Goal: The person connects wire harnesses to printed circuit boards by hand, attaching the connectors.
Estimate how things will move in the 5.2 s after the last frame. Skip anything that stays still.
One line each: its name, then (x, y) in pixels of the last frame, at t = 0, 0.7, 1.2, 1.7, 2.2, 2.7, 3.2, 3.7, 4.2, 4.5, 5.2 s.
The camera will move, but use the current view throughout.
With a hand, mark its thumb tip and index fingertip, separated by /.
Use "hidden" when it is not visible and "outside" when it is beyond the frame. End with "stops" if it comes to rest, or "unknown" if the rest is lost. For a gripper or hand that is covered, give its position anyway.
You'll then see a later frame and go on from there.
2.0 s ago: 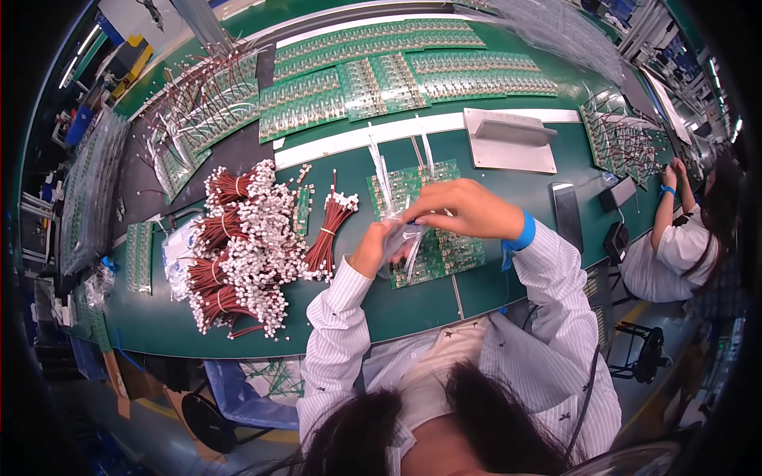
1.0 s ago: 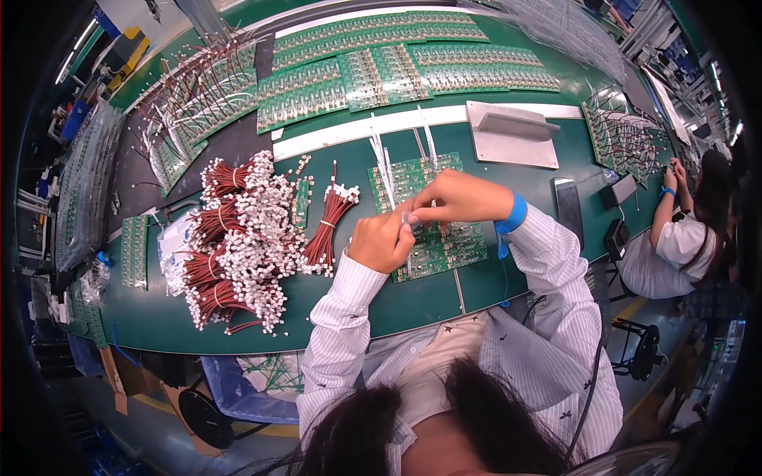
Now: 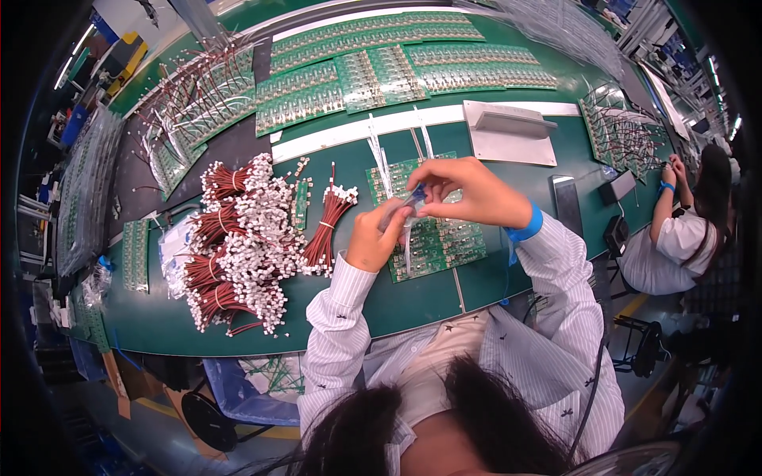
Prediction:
bundle of blue-tipped flat cables in clear plastic: (402, 209) (393, 205) (392, 205) (391, 205) (384, 204) (373, 198) (356, 196) (358, 197) (360, 196) (361, 196) (367, 199)
white flat ribbon cable: hidden hidden hidden (410, 203) (421, 199) (422, 184) (451, 156) (450, 152) (438, 155) (429, 154) (437, 156)
left hand: (408, 213)/(410, 213) (404, 207)/(410, 213) (402, 204)/(410, 210) (401, 202)/(411, 209) (397, 200)/(406, 208) (386, 199)/(390, 201) (365, 189)/(378, 198) (367, 190)/(379, 198) unknown
right hand: (424, 208)/(421, 194) (416, 194)/(420, 191) (419, 193)/(416, 193) (422, 194)/(419, 191) (448, 184)/(444, 181) (465, 172)/(464, 167) (447, 182)/(449, 179) (443, 186)/(447, 185) stops

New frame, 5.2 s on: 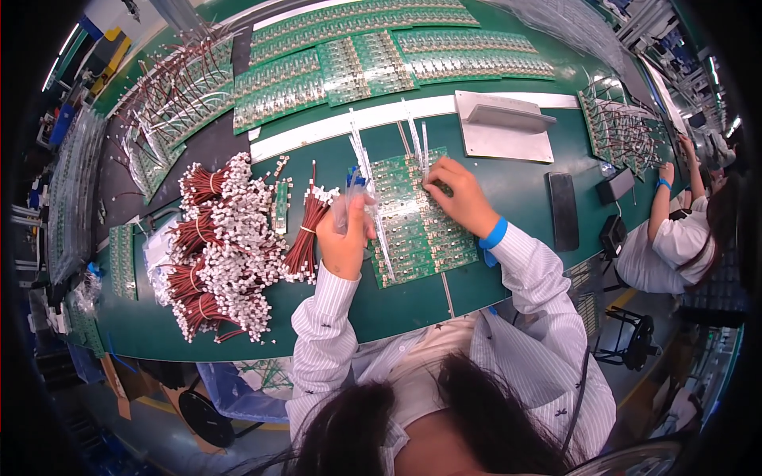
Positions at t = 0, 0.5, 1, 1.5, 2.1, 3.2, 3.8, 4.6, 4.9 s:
bundle of blue-tipped flat cables in clear plastic: (349, 202) (407, 244) (413, 240) (404, 229) (399, 223) (353, 201) (356, 202) (359, 205) (361, 206)
white flat ribbon cable: hidden (439, 244) (442, 249) (428, 234) (431, 220) (457, 180) (429, 171) (410, 172) (422, 163)
left hand: (359, 198)/(371, 205) (409, 247)/(415, 236) (419, 248)/(422, 243) (413, 235)/(413, 233) (408, 229)/(411, 230) (361, 199)/(374, 202) (365, 199)/(376, 204) (369, 202)/(380, 207) (374, 203)/(385, 209)
right hand: (434, 185)/(435, 181) (446, 246)/(450, 232) (449, 256)/(462, 243) (445, 228)/(452, 223) (464, 216)/(454, 210) (447, 206)/(447, 204) (437, 198)/(441, 194) stops

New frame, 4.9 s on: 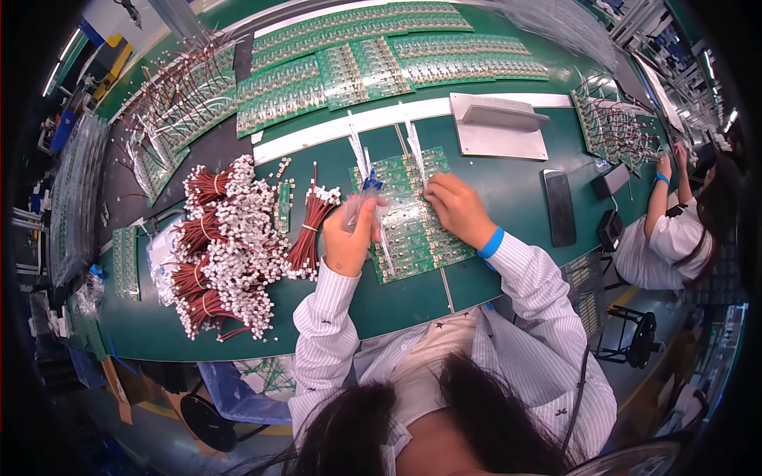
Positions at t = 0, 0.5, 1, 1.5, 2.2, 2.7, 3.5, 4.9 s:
bundle of blue-tipped flat cables in clear plastic: (362, 203) (362, 204) (371, 204) (387, 210) (381, 207) (388, 214) (393, 218) (347, 199)
white flat ribbon cable: hidden hidden hidden (406, 207) (414, 207) (420, 213) (422, 217) (458, 188)
left hand: (373, 200)/(384, 206) (373, 199)/(384, 206) (381, 203)/(392, 207) (398, 213)/(406, 217) (391, 210)/(394, 215) (398, 216)/(397, 223) (401, 220)/(401, 220) (356, 197)/(369, 202)
right hand: (433, 197)/(434, 192) (433, 198)/(434, 193) (438, 200)/(440, 191) (423, 201)/(420, 198) (437, 214)/(432, 211) (447, 209)/(443, 204) (448, 221)/(445, 210) (471, 216)/(467, 208)

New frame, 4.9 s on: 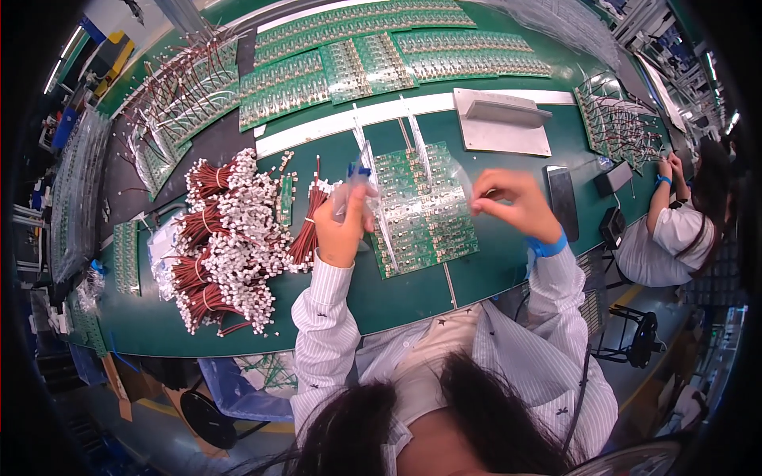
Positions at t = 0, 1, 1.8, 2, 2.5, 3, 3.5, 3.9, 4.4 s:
bundle of blue-tipped flat cables in clear plastic: (351, 192) (351, 190) (353, 190) (350, 192) (351, 191) (343, 191) (378, 200) (400, 211) (393, 204)
green circuit board panel: (418, 209) (418, 209) (418, 209) (418, 209) (418, 209) (421, 207) (403, 168) stops
white flat ribbon cable: (463, 182) (434, 173) (436, 173) (429, 168) (434, 172) (430, 170) hidden hidden hidden
left hand: (361, 190)/(373, 195) (361, 185)/(374, 192) (362, 184)/(374, 192) (361, 185)/(373, 192) (361, 186)/(373, 192) (352, 184)/(366, 191) (388, 200)/(398, 209) (408, 215)/(412, 224) (403, 209)/(408, 218)
right hand: (477, 210)/(473, 202) (443, 203)/(447, 199) (441, 205)/(444, 200) (440, 208)/(441, 201) (442, 208)/(442, 202) (441, 270)/(447, 247) (430, 210)/(432, 193) (451, 187)/(444, 177) (469, 192)/(466, 187)

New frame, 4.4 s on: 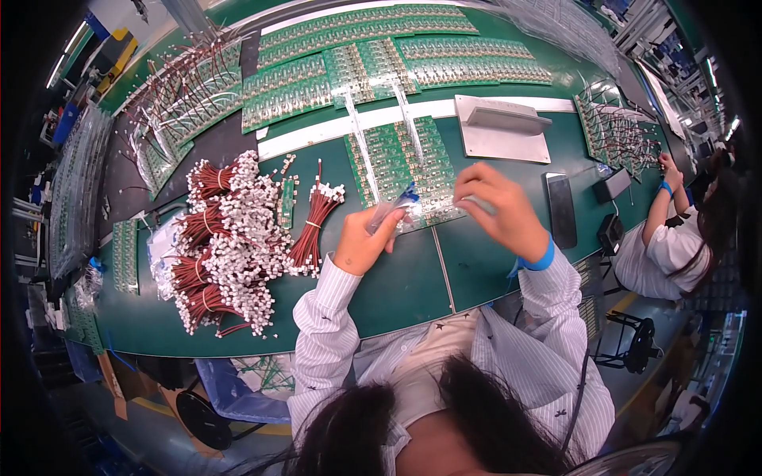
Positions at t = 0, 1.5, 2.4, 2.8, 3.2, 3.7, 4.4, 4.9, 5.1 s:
bundle of blue-tipped flat cables in clear plastic: (392, 209) (374, 200) (375, 208) (350, 205) (362, 207) (355, 205) stops
white flat ribbon cable: (435, 209) (433, 184) (411, 210) (407, 207) (422, 173) (427, 150) (429, 149) (422, 148) (423, 150)
left hand: (401, 214)/(406, 223) (382, 198)/(394, 207) (401, 218)/(396, 213) (380, 203)/(381, 203) (392, 207)/(390, 204) (385, 202)/(386, 198) stops
right hand: (467, 199)/(464, 193) (461, 180)/(460, 176) (434, 224)/(430, 214) (405, 219)/(401, 204) (409, 205)/(406, 198) (435, 178)/(438, 176) stops

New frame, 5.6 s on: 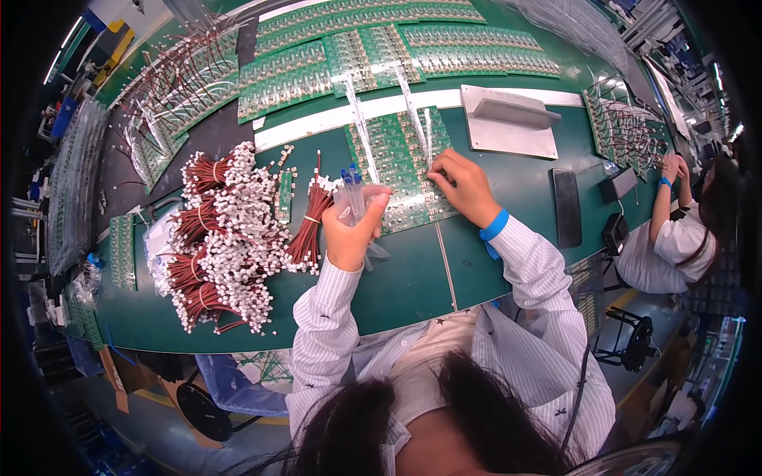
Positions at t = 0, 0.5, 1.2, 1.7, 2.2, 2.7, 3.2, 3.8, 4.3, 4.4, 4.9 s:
bundle of blue-tipped flat cables in clear plastic: (354, 201) (352, 204) (370, 201) (399, 213) (402, 210) (399, 211) (399, 209) stops
white flat ribbon cable: hidden hidden hidden hidden hidden hidden hidden (431, 194) (420, 210) (420, 214) (442, 229)
left hand: (384, 197)/(387, 194) (384, 198)/(388, 195) (381, 195)/(404, 203) (409, 211)/(419, 223) (409, 211)/(418, 224) (412, 213)/(418, 222) (412, 212)/(419, 222) (402, 205)/(410, 220) (408, 209)/(413, 221) (407, 209)/(410, 220) (406, 209)/(409, 214)
right hand: (433, 175)/(441, 172) (434, 176)/(441, 175) (441, 176)/(444, 162) (423, 207)/(421, 197) (431, 193)/(429, 184) (424, 204)/(423, 197) (424, 204)/(425, 200) (467, 172)/(454, 168) (445, 196)/(429, 200) (442, 207)/(431, 203) (464, 251)/(460, 248)

